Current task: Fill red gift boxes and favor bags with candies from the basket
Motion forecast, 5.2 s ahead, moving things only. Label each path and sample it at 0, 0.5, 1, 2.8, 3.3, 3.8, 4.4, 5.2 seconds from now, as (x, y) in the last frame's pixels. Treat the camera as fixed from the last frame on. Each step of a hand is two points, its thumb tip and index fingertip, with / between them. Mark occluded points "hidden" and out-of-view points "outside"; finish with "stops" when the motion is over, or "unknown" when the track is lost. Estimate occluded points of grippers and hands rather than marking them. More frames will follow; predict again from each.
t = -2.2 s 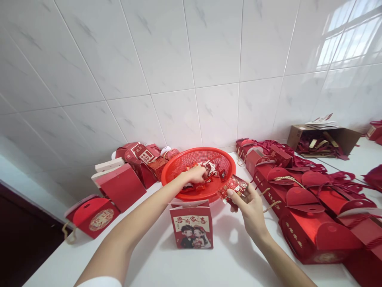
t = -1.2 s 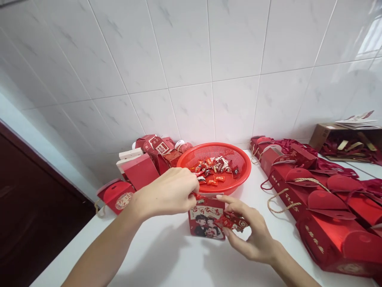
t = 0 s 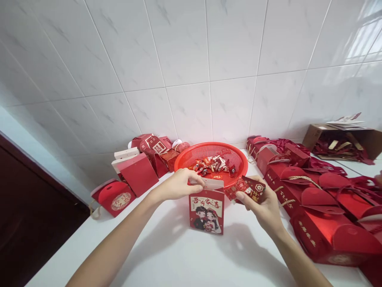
red favor box with cartoon wedding couple: (207, 208) (212, 210) (212, 210) hidden (296, 153) stops
red favor box with oval window: (138, 173) (138, 173) (138, 173) (138, 173) (141, 176) (143, 180) (191, 217) (198, 218)
bunch of red wrapped candies: (247, 189) (235, 174) hidden hidden hidden hidden hidden hidden
left hand: (203, 189)/(206, 190) (206, 205)/(212, 190) (207, 200)/(213, 189) (200, 183)/(205, 179) unknown
right hand: (237, 191)/(243, 186) (222, 173)/(224, 174) (228, 176)/(225, 176) unknown

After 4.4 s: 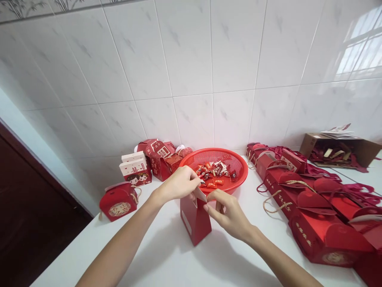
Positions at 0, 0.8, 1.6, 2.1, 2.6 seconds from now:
red favor box with oval window: (196, 215) (203, 216) (204, 212) stops
left hand: (197, 185)/(198, 192) (209, 187)/(195, 192) (223, 173)/(220, 175) (219, 175)/(224, 172) (219, 173)/(223, 170)
right hand: (205, 204)/(204, 206) (219, 197)/(217, 202) (227, 195)/(222, 194) (230, 194)/(224, 191) (230, 196)/(223, 195)

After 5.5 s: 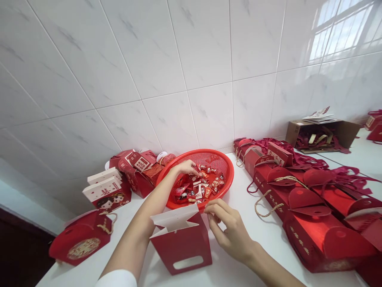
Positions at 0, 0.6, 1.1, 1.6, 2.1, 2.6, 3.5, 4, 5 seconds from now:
red favor box with oval window: (182, 242) (182, 242) (182, 242) (182, 242) (182, 242) (182, 242) (180, 246) (178, 252) (172, 263)
bunch of red and white candy packets: hidden (232, 184) (228, 188) (229, 188) (229, 189) (225, 193) (221, 200) (207, 202) (164, 230)
orange-red wrapped candy: hidden hidden hidden hidden (195, 173) (177, 192) hidden hidden hidden
left hand: (200, 176)/(196, 173) (233, 191)/(227, 178) (210, 172)/(212, 172) unknown
right hand: (212, 215)/(203, 217) (223, 189)/(223, 182) (220, 191)/(225, 190) (220, 191)/(225, 189) (220, 194)/(226, 191) (217, 200)/(223, 197) (212, 206)/(220, 203) (196, 212)/(202, 201) (169, 223)/(168, 212)

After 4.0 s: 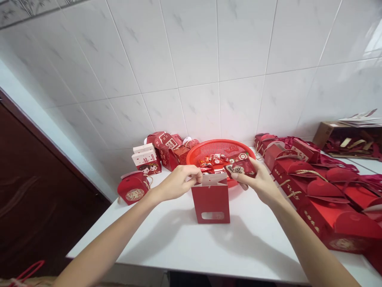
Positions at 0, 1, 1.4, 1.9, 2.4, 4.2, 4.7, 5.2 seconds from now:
red favor box with oval window: (211, 200) (211, 201) (213, 199) (213, 199) (213, 199) (304, 151) stops
bunch of red and white candy packets: (239, 167) (206, 181) hidden hidden hidden hidden hidden hidden
left hand: (199, 178)/(203, 183) (203, 186)/(208, 178) (204, 190)/(207, 173) (204, 184)/(204, 182) (207, 184)/(208, 179) (212, 202)/(212, 200) (180, 175)/(183, 171) (139, 187)/(144, 184)
right hand: (231, 172)/(234, 167) (210, 176)/(208, 171) (222, 188)/(225, 166) (228, 183)/(225, 182) (227, 185)/(225, 185) (305, 127)/(301, 124) (226, 198)/(224, 200) (230, 196)/(229, 199)

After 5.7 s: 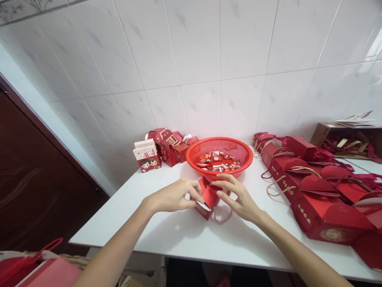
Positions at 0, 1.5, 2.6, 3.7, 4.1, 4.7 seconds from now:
red gift box with gold emblem and rope handles: (206, 199) (197, 211) (200, 198) (208, 195) stops
left hand: (199, 203)/(209, 208) (186, 210)/(186, 183) (187, 203)/(194, 182) (221, 180)/(227, 167) (219, 169)/(225, 167) (224, 154)/(230, 143)
right hand: (217, 192)/(211, 186) (214, 218)/(206, 190) (212, 206)/(213, 189) (237, 173)/(235, 179) (236, 175)/(235, 182) (238, 173)/(236, 178)

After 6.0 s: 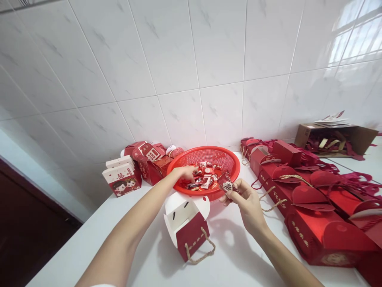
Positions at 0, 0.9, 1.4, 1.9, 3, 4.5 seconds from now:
red candy packets with round white label: (227, 184) (229, 185) (230, 185) (230, 185) (240, 181) (241, 182)
left hand: (194, 184)/(198, 175) (196, 190)/(198, 186) (201, 193)/(207, 187) unknown
right hand: (226, 189)/(233, 193) (223, 189)/(228, 177) (223, 189)/(229, 178) (224, 189)/(229, 179) (233, 182)/(237, 175) (235, 180)/(239, 177)

